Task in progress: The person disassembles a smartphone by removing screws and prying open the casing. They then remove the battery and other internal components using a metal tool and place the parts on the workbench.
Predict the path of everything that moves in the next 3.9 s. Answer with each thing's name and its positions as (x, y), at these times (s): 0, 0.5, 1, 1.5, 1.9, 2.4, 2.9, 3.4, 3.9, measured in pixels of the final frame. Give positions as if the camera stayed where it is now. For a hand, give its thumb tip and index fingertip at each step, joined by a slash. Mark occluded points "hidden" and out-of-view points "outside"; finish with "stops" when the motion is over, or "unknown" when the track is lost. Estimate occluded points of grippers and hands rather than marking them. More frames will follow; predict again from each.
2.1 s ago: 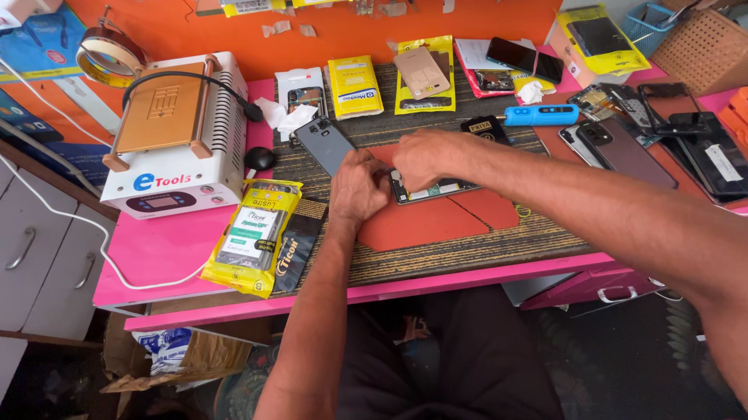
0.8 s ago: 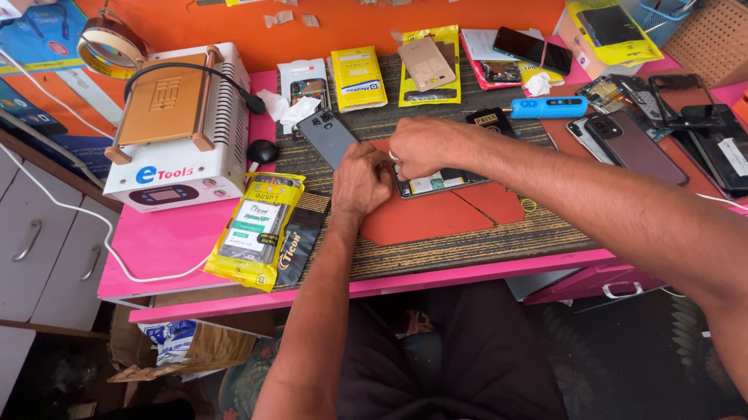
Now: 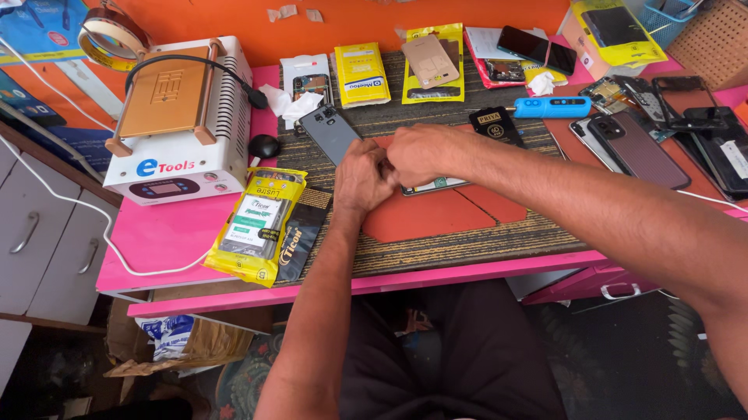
opened smartphone with exposed battery: (442, 183) (444, 179) (447, 175) (441, 172) (442, 171) (447, 170) (451, 168) (445, 174) (443, 175)
small screwdriver with red cap: hidden hidden hidden (477, 138) (481, 137) (525, 125) (490, 134) (501, 148) (498, 148)
left hand: (390, 169)/(386, 162) (385, 166)/(390, 159) (383, 166)/(390, 160) (392, 165)/(394, 158) (396, 166)/(396, 159) (395, 157)/(395, 155) (458, 196)/(446, 134) (448, 201)/(434, 140) (448, 202)/(430, 140)
right hand: (408, 176)/(415, 170) (421, 174)/(418, 165) (416, 172)/(427, 159) (478, 148)/(481, 134) (481, 146)/(484, 135) (531, 135)/(520, 133) (495, 141)/(503, 138) (505, 132)/(514, 116) (505, 131)/(510, 115)

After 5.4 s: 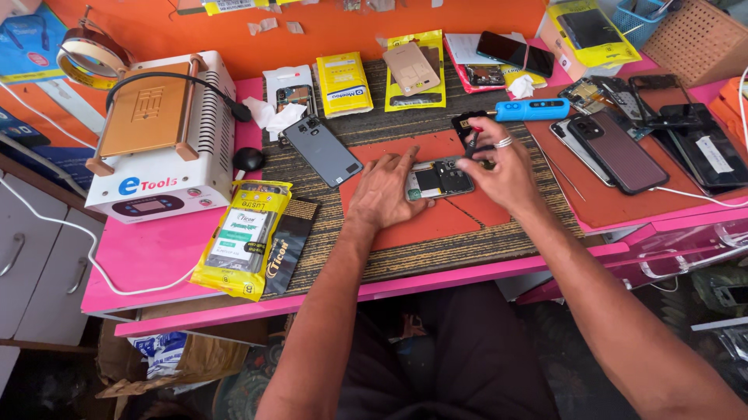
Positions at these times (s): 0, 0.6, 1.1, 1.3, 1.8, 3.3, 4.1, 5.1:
small screwdriver with red cap: (472, 142) (486, 142) (514, 141) (511, 143) (509, 144) stops
left hand: (431, 206)/(412, 145) (433, 203)/(414, 147) (455, 183)/(460, 167) (450, 182)/(459, 167) (455, 178)/(458, 165) (448, 154)/(450, 146) (452, 160)/(452, 150) (385, 154)/(382, 146)
right hand: (462, 162)/(474, 119) (482, 155)/(502, 109) (507, 144)/(547, 117) (503, 147)/(537, 117) stops

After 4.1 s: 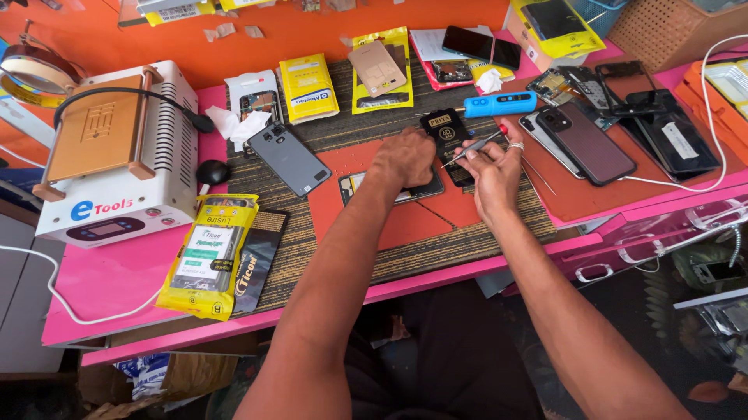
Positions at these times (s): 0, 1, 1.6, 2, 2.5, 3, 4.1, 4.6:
opened smartphone with exposed battery: (394, 188) (393, 186) (393, 185) (398, 183) (406, 160) (392, 193) (388, 166) (380, 172)
small screwdriver with red cap: (477, 146) (475, 147) (475, 147) (475, 147) (462, 143) (469, 139) stops
left hand: (424, 165)/(423, 154) (354, 163)/(351, 154) (404, 198)/(410, 194) (403, 215)/(399, 170) (393, 164)/(396, 155) (397, 174)/(389, 162) (403, 169)/(390, 146) (392, 155)/(388, 164)
right hand: (471, 150)/(500, 120) (469, 152)/(500, 119) (469, 151)/(499, 119) (470, 151)/(500, 119) (476, 153)/(492, 130) (478, 141)/(490, 145) stops

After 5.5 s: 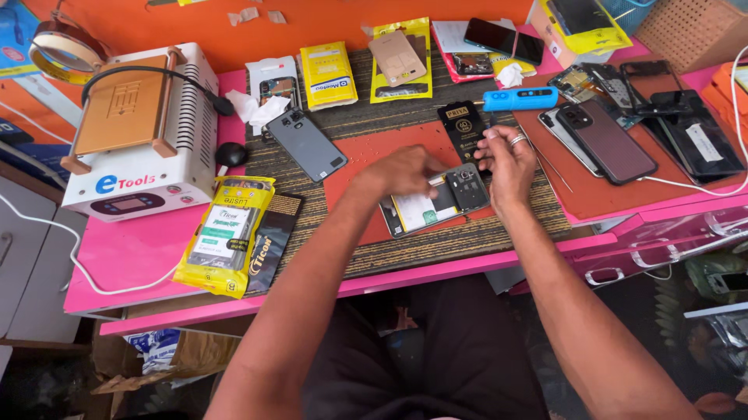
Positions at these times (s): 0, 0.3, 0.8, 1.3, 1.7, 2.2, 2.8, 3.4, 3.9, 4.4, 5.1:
opened smartphone with exposed battery: (434, 199) (433, 217) stops
left hand: (431, 195)/(446, 174) (423, 192)/(433, 163) (401, 182)/(411, 182) (424, 166)/(427, 162) (403, 157)/(389, 160) (352, 214)/(357, 204) (352, 176)/(343, 169) (378, 249)/(383, 240) (380, 253)/(383, 247) (386, 248)/(379, 241) (369, 237)/(365, 236)

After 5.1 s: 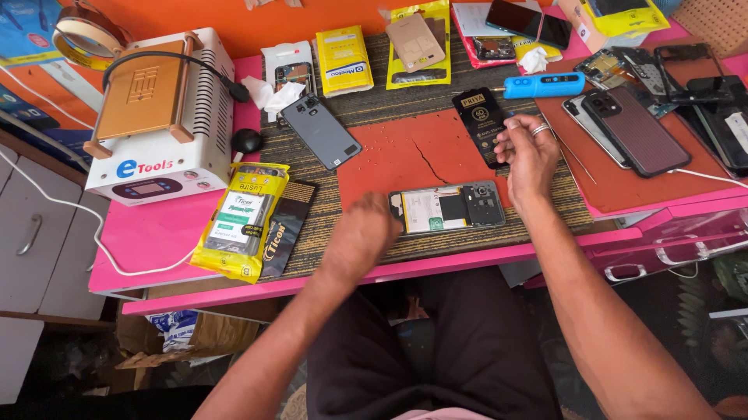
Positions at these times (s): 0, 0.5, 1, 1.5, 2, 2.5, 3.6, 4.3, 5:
opened smartphone with exposed battery: (446, 208) (446, 208) (447, 206) (444, 206) (429, 185) (435, 198) (427, 192) (421, 177) (420, 178)
black screen protector pack with gold print: (482, 125) (482, 125) (482, 125) (482, 125) (482, 125) (482, 125) (465, 128) (423, 148) (423, 148)
left hand: (379, 227)/(375, 226) (355, 157)/(352, 154) (454, 244)/(454, 213) (461, 238)/(464, 230) (453, 209)/(437, 162) (397, 185)/(403, 177) (416, 220)/(400, 152) (415, 201)/(401, 137) (426, 204)/(402, 143)
right hand: (512, 122)/(509, 123) (510, 125)/(507, 124) (513, 122)/(510, 122) (512, 121)/(509, 123) (510, 123)/(508, 124) (509, 125)/(507, 123) (504, 109)/(519, 105) (460, 164)/(472, 154) (453, 173)/(462, 165)

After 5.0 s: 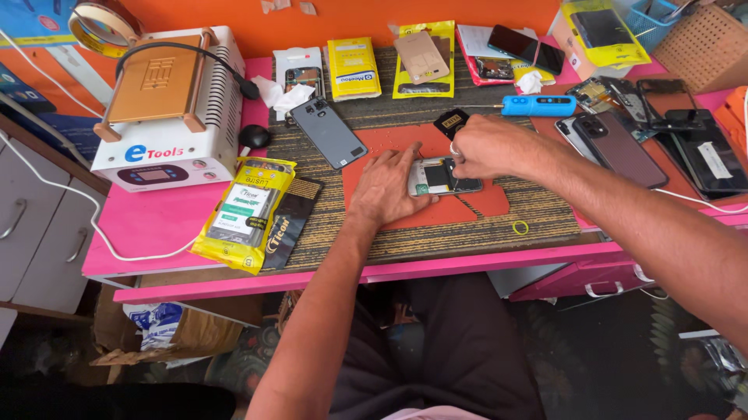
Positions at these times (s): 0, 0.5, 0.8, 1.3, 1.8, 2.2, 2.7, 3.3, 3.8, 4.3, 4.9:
small screwdriver with red cap: hidden hidden hidden hidden (487, 139) (502, 147) (508, 149) (514, 144) (512, 151) (484, 155) (500, 158)
left hand: (436, 201)/(417, 142) (434, 203)/(418, 148) (439, 203)/(423, 151) (445, 191)/(450, 186) (454, 196)/(453, 192) (455, 197)/(457, 182) (456, 222)/(463, 210) (410, 181)/(408, 177) (383, 162)/(388, 151) (445, 184)/(455, 183) (449, 189)/(453, 185)
right hand: (463, 173)/(472, 166) (463, 175)/(470, 168) (464, 191)/(455, 170) (466, 178)/(476, 164) (485, 142)/(498, 134) (501, 145)/(503, 146) (506, 155)/(515, 138) (515, 144)/(538, 128) (510, 148)/(543, 124) (480, 166)/(504, 142) (494, 165)/(521, 147)

